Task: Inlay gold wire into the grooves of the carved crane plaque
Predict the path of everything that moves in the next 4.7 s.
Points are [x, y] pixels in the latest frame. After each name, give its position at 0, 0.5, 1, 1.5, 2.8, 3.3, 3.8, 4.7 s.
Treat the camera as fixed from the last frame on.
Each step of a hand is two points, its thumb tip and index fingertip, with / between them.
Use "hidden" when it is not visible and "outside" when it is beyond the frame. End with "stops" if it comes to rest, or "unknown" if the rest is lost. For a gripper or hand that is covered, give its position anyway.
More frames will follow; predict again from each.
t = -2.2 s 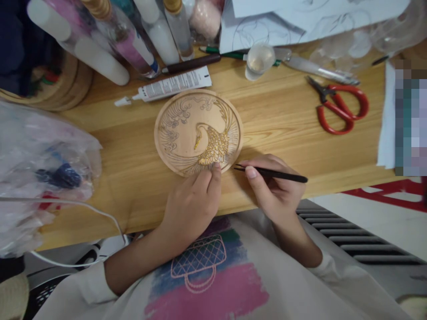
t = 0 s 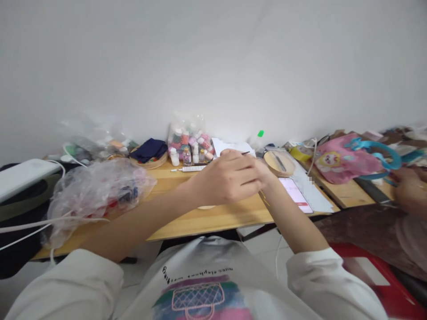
round wooden crane plaque: [208, 204] [208, 204] [208, 204] [208, 199] [203, 189] stops
thin gold wire: hidden hidden hidden hidden hidden [225, 161] [219, 147] [216, 148]
left hand: [260, 181]/[255, 188] [226, 190]/[233, 184] [198, 201]/[190, 187] [195, 193]/[198, 183] [209, 211]/[211, 210] [210, 204]/[210, 211] [210, 200]/[213, 205] [213, 201]/[215, 207]

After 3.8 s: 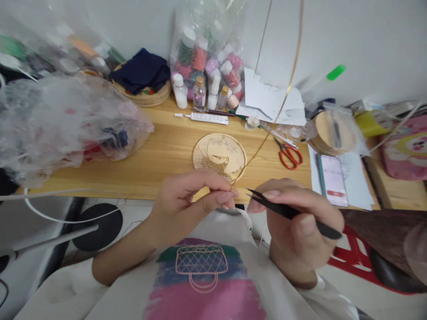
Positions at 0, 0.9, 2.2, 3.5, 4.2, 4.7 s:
thin gold wire: [294, 71] [282, 77] [162, 87] [209, 99] [230, 110] [202, 112]
left hand: [232, 192]/[236, 205] [236, 195]/[239, 208] [226, 172]/[239, 185] [234, 185]/[243, 199] [236, 182]/[246, 191] [249, 217]/[249, 165]
right hand: [294, 216]/[258, 199] [276, 168]/[259, 164] [247, 222]/[248, 210] [246, 220]/[239, 213] [249, 224]/[236, 216] [240, 229]/[236, 237]

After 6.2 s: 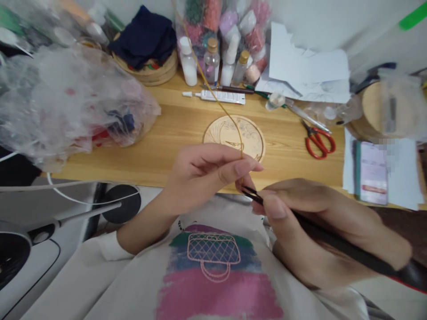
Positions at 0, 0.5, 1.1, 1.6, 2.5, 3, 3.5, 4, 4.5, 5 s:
round wooden crane plaque: [234, 142] [234, 142] [234, 142] [234, 142] [237, 145] [226, 165] [226, 162] [222, 162] [223, 159] [225, 159]
thin gold wire: [208, 86] [246, 119] [262, 162] [251, 175] hidden hidden [253, 128] [247, 129] [242, 130] [239, 129]
left hand: [258, 162]/[272, 171] [264, 166]/[268, 185] [252, 177]/[251, 192] [249, 187]/[248, 203] [212, 159]/[213, 137] [209, 136]/[215, 127] [203, 151]/[207, 143] [203, 151]/[205, 143] [202, 151]/[206, 143] [202, 152]/[208, 139]
right hand: [264, 203]/[257, 216] [338, 170]/[325, 158] [277, 133]/[269, 147] [258, 166]/[247, 157] [263, 125]/[263, 128] [254, 131]/[257, 134] [249, 126]/[256, 131] [247, 132]/[253, 137] [238, 116]/[249, 132] [234, 116]/[246, 131]

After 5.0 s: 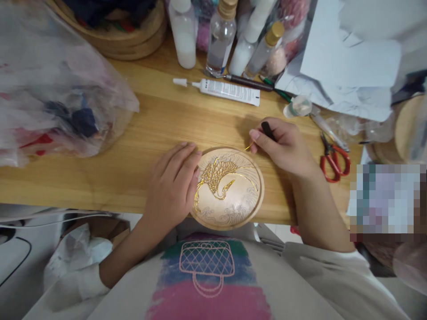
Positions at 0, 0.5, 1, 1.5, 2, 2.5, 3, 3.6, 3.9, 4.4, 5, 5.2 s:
thin gold wire: [249, 147] [248, 146] [248, 147] [248, 147] [248, 147] [245, 145] [243, 144] [244, 143] [243, 144] [245, 143] [268, 140] [276, 139]
left hand: [197, 172]/[206, 155] [197, 180]/[213, 167] [198, 180]/[213, 167] [197, 179]/[214, 167] [200, 176]/[212, 166] [202, 176]/[213, 167] [202, 175]/[212, 166] [201, 177]/[211, 166] [202, 177]/[212, 167] [202, 179]/[213, 167] [206, 182]/[213, 168] [211, 184]/[214, 169]
right hand: [246, 131]/[257, 148] [247, 131]/[256, 149] [245, 133]/[255, 150] [245, 132]/[254, 148] [243, 132]/[254, 148] [243, 131]/[253, 147] [240, 130]/[253, 145] [240, 130]/[252, 141] [242, 130]/[251, 139] [243, 130]/[247, 138] [237, 139]/[236, 129] [231, 144]/[233, 126]

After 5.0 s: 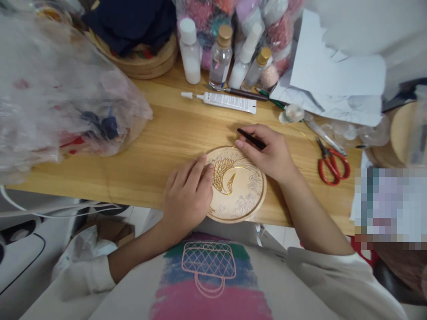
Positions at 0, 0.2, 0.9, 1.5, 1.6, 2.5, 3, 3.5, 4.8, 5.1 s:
thin gold wire: [262, 142] [269, 141] [298, 137] [298, 137] [298, 137] [298, 137] hidden hidden hidden hidden
right hand: [235, 142]/[235, 133] [229, 146]/[232, 130] [224, 148]/[232, 134] [225, 148]/[232, 135] [224, 149]/[232, 136] [225, 147]/[233, 137] [230, 144]/[238, 130] [270, 145]/[240, 162] [216, 165]/[211, 163] [214, 164]/[210, 165]

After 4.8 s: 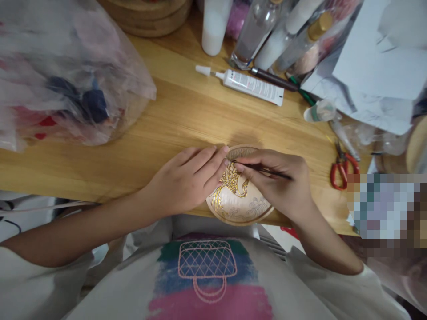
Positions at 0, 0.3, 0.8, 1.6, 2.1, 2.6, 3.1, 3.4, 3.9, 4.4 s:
right hand: [236, 168]/[231, 165] [234, 166]/[230, 167] [233, 160]/[231, 168] [256, 156]/[248, 153] [241, 153]/[241, 151] [236, 157]/[233, 158] [234, 156]/[231, 160] [235, 157]/[231, 162] [235, 159]/[227, 162] [233, 159]/[227, 162]

